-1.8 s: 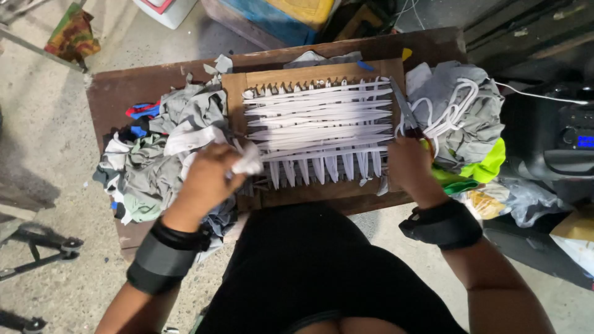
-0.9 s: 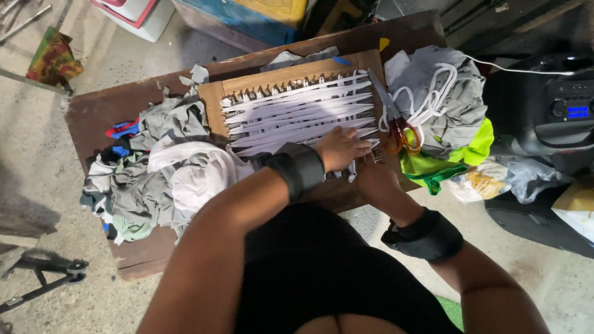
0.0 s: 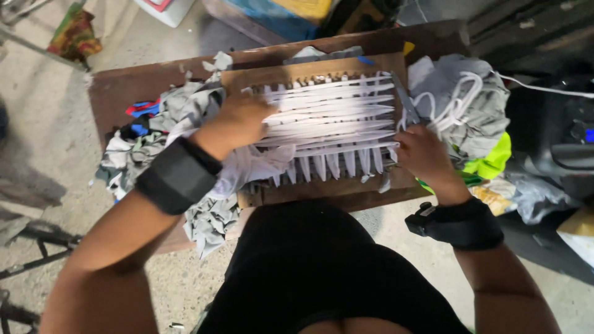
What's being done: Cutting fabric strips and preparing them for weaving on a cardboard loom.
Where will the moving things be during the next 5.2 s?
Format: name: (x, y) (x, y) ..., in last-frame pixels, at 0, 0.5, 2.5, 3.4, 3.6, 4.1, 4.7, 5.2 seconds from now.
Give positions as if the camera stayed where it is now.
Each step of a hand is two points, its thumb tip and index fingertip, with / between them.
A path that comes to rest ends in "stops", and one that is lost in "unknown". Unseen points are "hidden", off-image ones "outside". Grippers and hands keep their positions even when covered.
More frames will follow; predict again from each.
white fabric piece: (246, 162) (228, 165) (210, 43) (259, 138) (259, 134) (266, 137) (272, 139) (266, 122)
left hand: (266, 132)/(277, 112) (240, 149)/(244, 137) (45, 17)/(47, 18) (226, 215)/(234, 202) (227, 216)/(235, 203) (234, 219)/(242, 210) (258, 157)/(267, 144) (323, 122)/(332, 113)
right hand: (396, 150)/(398, 141) (313, 160)/(303, 143) outside (378, 163)/(376, 158) (384, 166)/(380, 159) (394, 166)/(390, 159) (402, 193)/(404, 188) (382, 175)/(384, 174)

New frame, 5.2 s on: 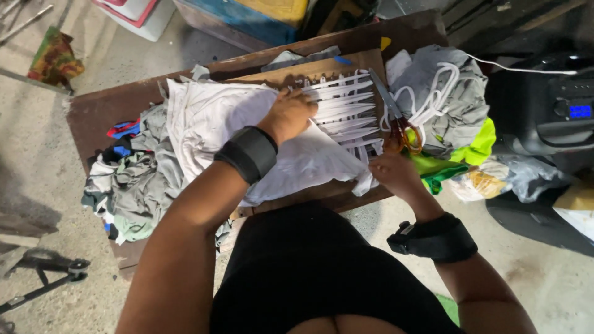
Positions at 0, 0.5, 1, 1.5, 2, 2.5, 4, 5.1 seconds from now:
white fabric piece: (251, 130) (269, 150) (257, 150) (261, 142) (268, 137) (258, 126) (241, 74) (234, 127)
left hand: (306, 124)/(314, 113) (295, 130)/(293, 114) (288, 121)/(288, 114) (267, 103)/(268, 97) (233, 122)/(225, 101) (161, 108)/(158, 88) (72, 59)/(74, 55) (182, 208)/(186, 201)
right hand: (370, 170)/(372, 168) (382, 148)/(377, 144) (329, 152)/(329, 138) (358, 117)/(354, 118) (380, 88)/(375, 88) (384, 94)/(382, 86) outside/(487, 4) (370, 143)/(369, 141)

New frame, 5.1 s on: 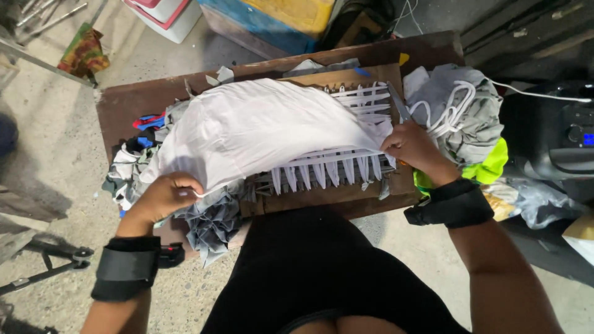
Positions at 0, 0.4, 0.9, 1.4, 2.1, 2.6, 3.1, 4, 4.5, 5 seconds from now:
white fabric piece: (255, 125) (257, 126) (263, 136) (261, 136) (258, 135) (264, 122) (275, 117) (305, 103) (304, 37) outside
left hand: (197, 200)/(201, 193) (209, 209)/(215, 201) (217, 236)/(223, 232) (218, 236)/(223, 231) (244, 221)/(250, 212) (267, 178)/(271, 162) (234, 146)/(238, 134) (240, 95)/(235, 86) outside unknown
right hand: (385, 153)/(384, 150) (392, 146)/(389, 140) (379, 162)/(378, 159) (385, 149)/(382, 134) (384, 134)/(387, 121) (300, 167)/(294, 161) (327, 122)/(327, 117) (329, 87)/(322, 78) (430, 1)/outside outside/(451, 20)

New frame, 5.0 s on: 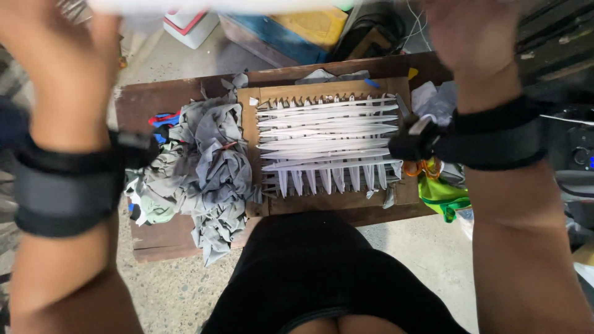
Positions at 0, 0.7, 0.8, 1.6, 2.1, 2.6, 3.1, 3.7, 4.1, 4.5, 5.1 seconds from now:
white fabric piece: (241, 6) (260, 137) (257, 138) (245, 126) (244, 128) (242, 125) (245, 125) (241, 125) (245, 125) stops
orange-handled scissors: (420, 165) (420, 165) (420, 165) (416, 138) (443, 207) (393, 193) (383, 191) stops
right hand: (474, 14)/(458, 32) (363, 163)/(357, 161) (365, 173)/(358, 168) (412, 162)/(425, 144) (440, 220)/(427, 192) (401, 220)/(392, 197) (393, 209)/(380, 194) (392, 210)/(380, 198) (397, 210)/(383, 196) (394, 212)/(381, 197) (389, 211)/(378, 194)

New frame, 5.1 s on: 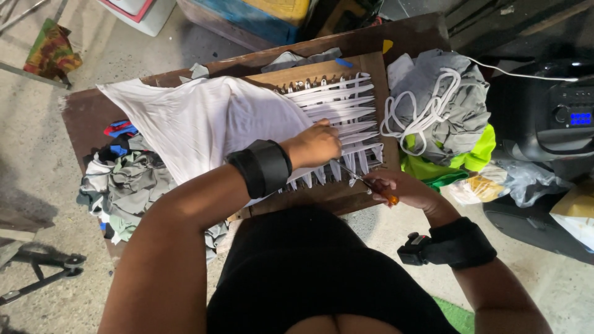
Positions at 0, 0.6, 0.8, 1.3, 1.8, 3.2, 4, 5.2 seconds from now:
orange-handled scissors: (366, 183) (360, 180) (359, 176) (356, 175) (357, 169) (358, 174) (360, 169) (350, 160)
left hand: (328, 155)/(327, 158) (325, 153)/(325, 158) (325, 151)/(333, 151) (308, 181)/(326, 163) (315, 169)/(325, 153) (330, 138)/(337, 130) (340, 138)/(346, 130) (348, 133)/(356, 125)
right hand: (375, 196)/(363, 179) (366, 188)/(354, 172) (365, 186)/(354, 170) (362, 184)/(354, 175) (365, 178)/(356, 169) (369, 190)/(359, 171) (367, 182)/(357, 166) (355, 175)/(346, 160)

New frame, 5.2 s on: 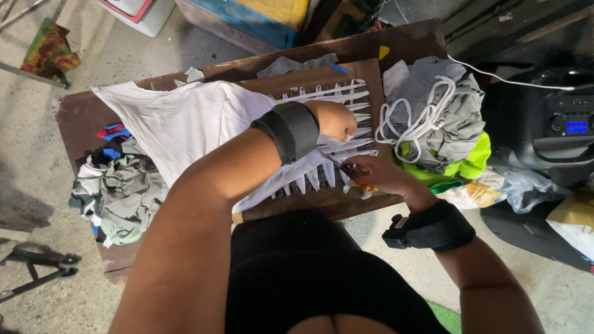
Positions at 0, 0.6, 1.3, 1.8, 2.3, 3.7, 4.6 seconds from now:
white fabric piece: (206, 125) (226, 130) (226, 132) (227, 134) (227, 136) (219, 139) (218, 139)
orange-handled scissors: (345, 167) (348, 163) (348, 153) (350, 165) (341, 169) (331, 167) (323, 160)
left hand: (343, 140)/(352, 132) (320, 182)/(325, 168) (326, 175)/(329, 157) (321, 181)/(323, 171) (323, 195)/(326, 183) (333, 206)/(344, 191) (315, 200)/(322, 193)
right hand: (349, 182)/(341, 167) (351, 171)/(345, 163) (357, 162)/(351, 160) (361, 174)/(352, 167) (350, 179)/(343, 172) (337, 177)/(330, 168) (325, 170)/(320, 159)

